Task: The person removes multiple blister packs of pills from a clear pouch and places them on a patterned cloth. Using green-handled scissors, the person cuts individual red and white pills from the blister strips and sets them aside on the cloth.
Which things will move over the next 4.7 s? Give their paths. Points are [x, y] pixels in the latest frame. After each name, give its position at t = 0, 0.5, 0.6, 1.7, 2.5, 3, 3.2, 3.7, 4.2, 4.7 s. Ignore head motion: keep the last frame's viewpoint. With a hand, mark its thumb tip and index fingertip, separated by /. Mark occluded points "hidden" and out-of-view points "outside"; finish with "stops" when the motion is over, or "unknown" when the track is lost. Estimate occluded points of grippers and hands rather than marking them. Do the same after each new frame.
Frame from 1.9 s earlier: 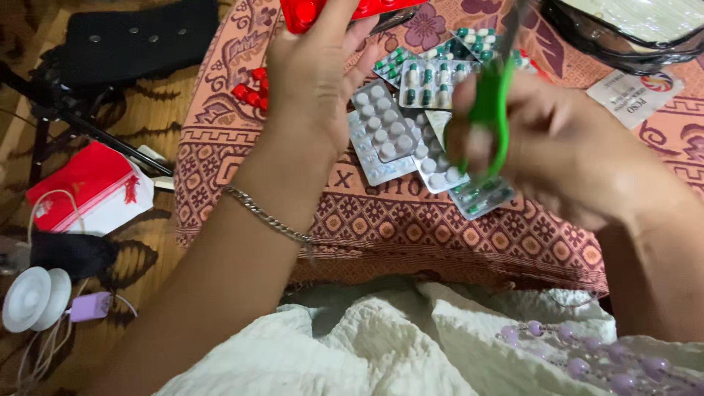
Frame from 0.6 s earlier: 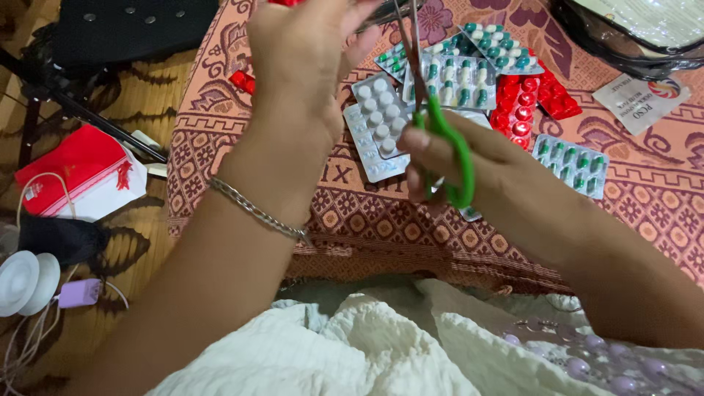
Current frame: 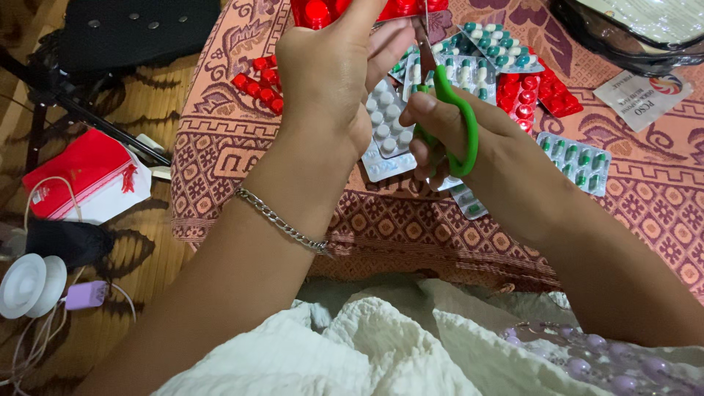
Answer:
green-handled scissors: [437, 79] [435, 78] [434, 78] [434, 87] [448, 80] [452, 71] [450, 84] [432, 92] stops
red blister pack: [368, 7] [368, 7] [368, 7] [374, 15] [389, 21] [395, 25] [372, 23] stops
left hand: outside outside/[381, 0] outside/[382, 2] [382, 2]/[389, 13] [400, 9]/[406, 18] [408, 14]/[411, 14] [397, 15]/[394, 26] [392, 2]/[399, 22] [393, 5]/[400, 24] [391, 6]/[395, 19]
right hand: [425, 99]/[402, 125] [423, 96]/[405, 131] [421, 101]/[410, 134] [417, 111]/[424, 149] [425, 100]/[426, 133] [428, 95]/[427, 120] [425, 96]/[416, 130] [413, 109]/[406, 145] [409, 101]/[403, 138] [411, 111]/[411, 145]

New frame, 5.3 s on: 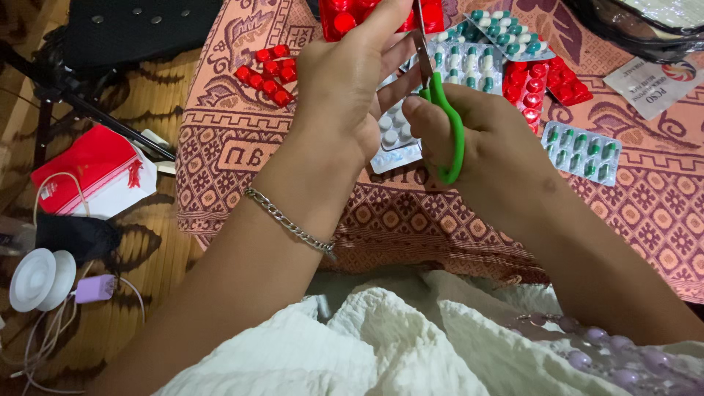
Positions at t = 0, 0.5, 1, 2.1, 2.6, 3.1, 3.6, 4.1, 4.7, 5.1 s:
green-handled scissors: [431, 81] [436, 76] [433, 80] [446, 81] outside [413, 102] [418, 85] [415, 90] [418, 92] [426, 91]
red blister pack: [381, 15] [392, 13] [392, 24] [358, 44] [399, 31] outside [359, 9] [365, 14] [371, 11] [385, 25]
left hand: [400, 6]/[402, 15] [412, 3]/[407, 13] [410, 18]/[406, 42] [390, 27]/[389, 49] [375, 26]/[391, 53] outside [346, 1]/[365, 25] [350, 7]/[374, 24] outside/[381, 15] [377, 12]/[394, 22]
right hand: [410, 104]/[414, 140] [415, 92]/[408, 127] [413, 102]/[408, 135] [423, 90]/[423, 134] [444, 41]/[449, 23] [402, 118]/[417, 160] [402, 104]/[414, 150] [392, 107]/[419, 166] [399, 107]/[404, 153] [405, 113]/[418, 157]

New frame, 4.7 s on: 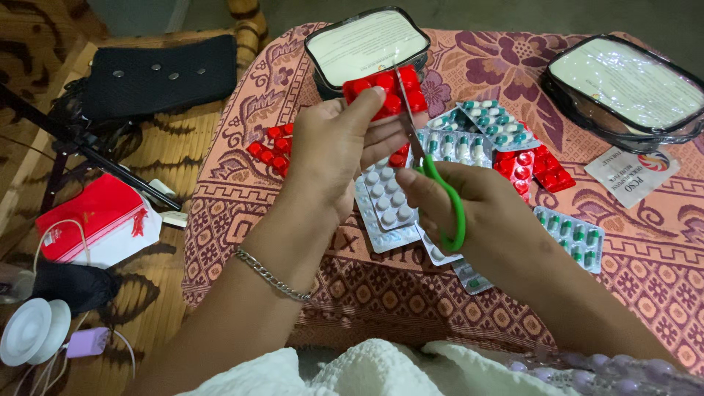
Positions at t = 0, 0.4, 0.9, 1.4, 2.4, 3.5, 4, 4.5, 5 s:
green-handled scissors: [422, 162] [429, 160] [434, 160] [435, 160] [431, 158] [437, 159] [439, 168] stops
red blister pack: [384, 95] [395, 105] [404, 113] [406, 115] [383, 86] [408, 90] [406, 101] [404, 110] [413, 119]
left hand: [376, 86]/[391, 97] [390, 96]/[401, 102] [401, 106]/[411, 111] [402, 105]/[412, 114] [369, 85]/[386, 99] [393, 90]/[389, 108] [393, 100]/[388, 116] [394, 108]/[385, 124] [403, 117]/[396, 129]
right hand: [407, 174]/[409, 211] [411, 178]/[421, 215] [417, 172]/[420, 210] [418, 175]/[429, 214] [408, 173]/[422, 209] [417, 171]/[426, 216] [418, 184]/[437, 226] [414, 191]/[425, 224] [418, 182]/[428, 219]

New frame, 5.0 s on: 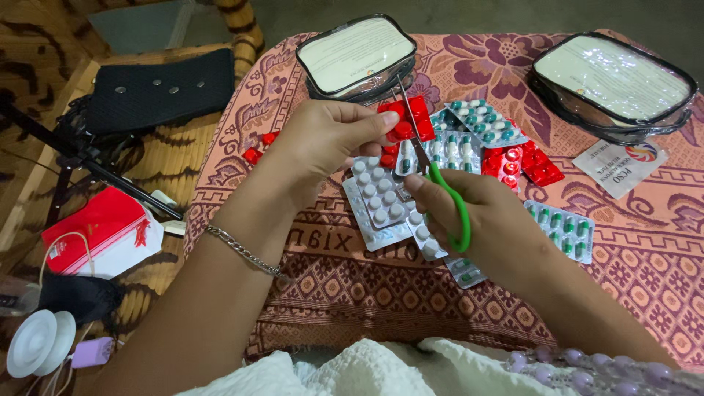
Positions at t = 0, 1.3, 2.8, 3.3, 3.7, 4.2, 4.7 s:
green-handled scissors: [429, 168] [498, 88] [530, 118] [550, 108] [553, 122] [537, 147] [525, 138]
red blister pack: [405, 121] [413, 115] hidden [253, 110] hidden hidden hidden
small red blister piece: [388, 156] [388, 156] [379, 170] [250, 117] hidden hidden hidden
blister pack of green-and-white capsules: [441, 154] [441, 154] [441, 154] [441, 154] [441, 154] [450, 148] [430, 145]
left hand: [395, 120]/[389, 132] [406, 115]/[409, 131] [380, 176]/[379, 154] [265, 97]/[270, 99] [277, 117]/[297, 106] [289, 100]/[296, 107] [385, 156]/[379, 146]
right hand: [411, 182]/[423, 219] [453, 122]/[457, 107] [487, 146]/[497, 135] [531, 156]/[572, 117] [538, 118]/[561, 126] [521, 170]/[524, 151] [526, 153]/[520, 153]

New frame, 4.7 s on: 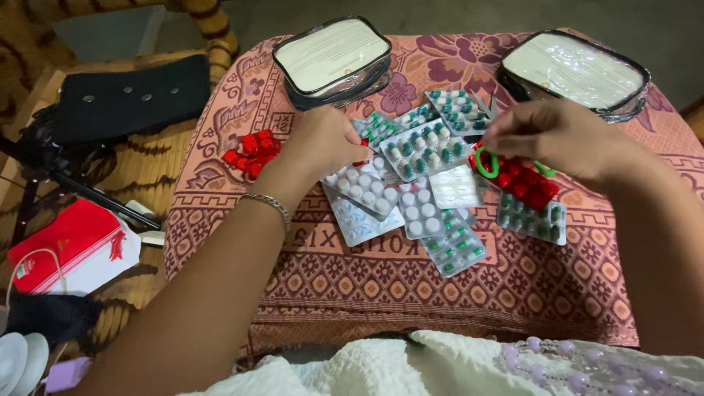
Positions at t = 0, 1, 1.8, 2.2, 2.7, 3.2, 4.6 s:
green-handled scissors: [498, 141] [498, 141] [498, 141] [498, 141] [498, 141] [498, 141] [535, 67]
red blister pack: [517, 179] [517, 179] [517, 179] [487, 168] [536, 165] [432, 156] [311, 77]
small red blister piece: [362, 152] [258, 152] [268, 155] stops
small red blister piece: hidden [352, 136] [293, 152] hidden hidden hidden hidden
blister pack of green-and-white capsules: [425, 151] [425, 151] [425, 151] [425, 151] [427, 136] [395, 151] [395, 151]
left hand: [363, 158]/[357, 149] [250, 149]/[246, 136] [243, 163]/[242, 153] [320, 136]/[323, 121] [437, 142]/[436, 126] [445, 133]/[470, 153] [311, 78]/[302, 68]
right hand: [498, 150]/[492, 150] [357, 135]/[362, 129] [295, 133]/[291, 131] [479, 156]/[494, 133] [546, 190]/[567, 154] [473, 157]/[473, 139] [526, 104]/[500, 95]

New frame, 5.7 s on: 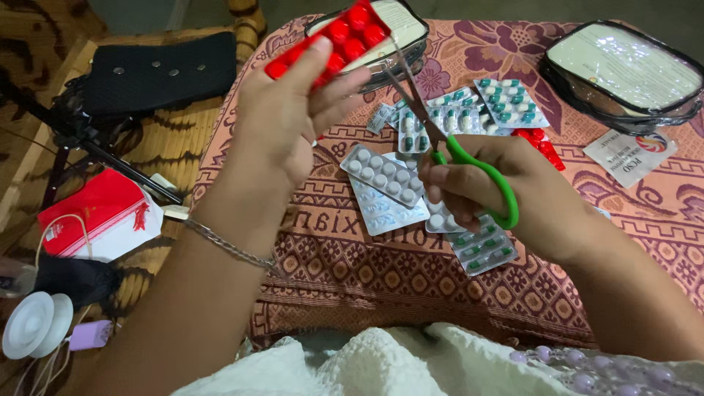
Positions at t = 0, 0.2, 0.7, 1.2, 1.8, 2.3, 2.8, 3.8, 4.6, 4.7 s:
green-handled scissors: [442, 137] [444, 129] [454, 140] [463, 141] [460, 146] [460, 155] [461, 162] [460, 174] [439, 162] [437, 159]
red blister pack: [328, 49] [351, 49] [399, 93] [410, 93] [410, 101] [410, 104] [413, 119] [395, 134] [392, 108] [394, 105]
left hand: [320, 44]/[329, 35] [342, 43]/[350, 43] [395, 84]/[402, 80] [407, 83]/[410, 85] [408, 88]/[409, 88] [406, 94]/[406, 101] [409, 107]/[410, 110] [401, 120]/[401, 131] [391, 100]/[391, 100] [394, 98]/[395, 99]
right hand: [435, 171]/[429, 192] [436, 160]/[432, 186] [446, 162]/[432, 179] [457, 162]/[444, 187] [451, 167]/[443, 188] [443, 180]/[452, 201] [442, 183]/[454, 212] [433, 191]/[447, 218] [417, 180]/[418, 216] [416, 176]/[414, 210]

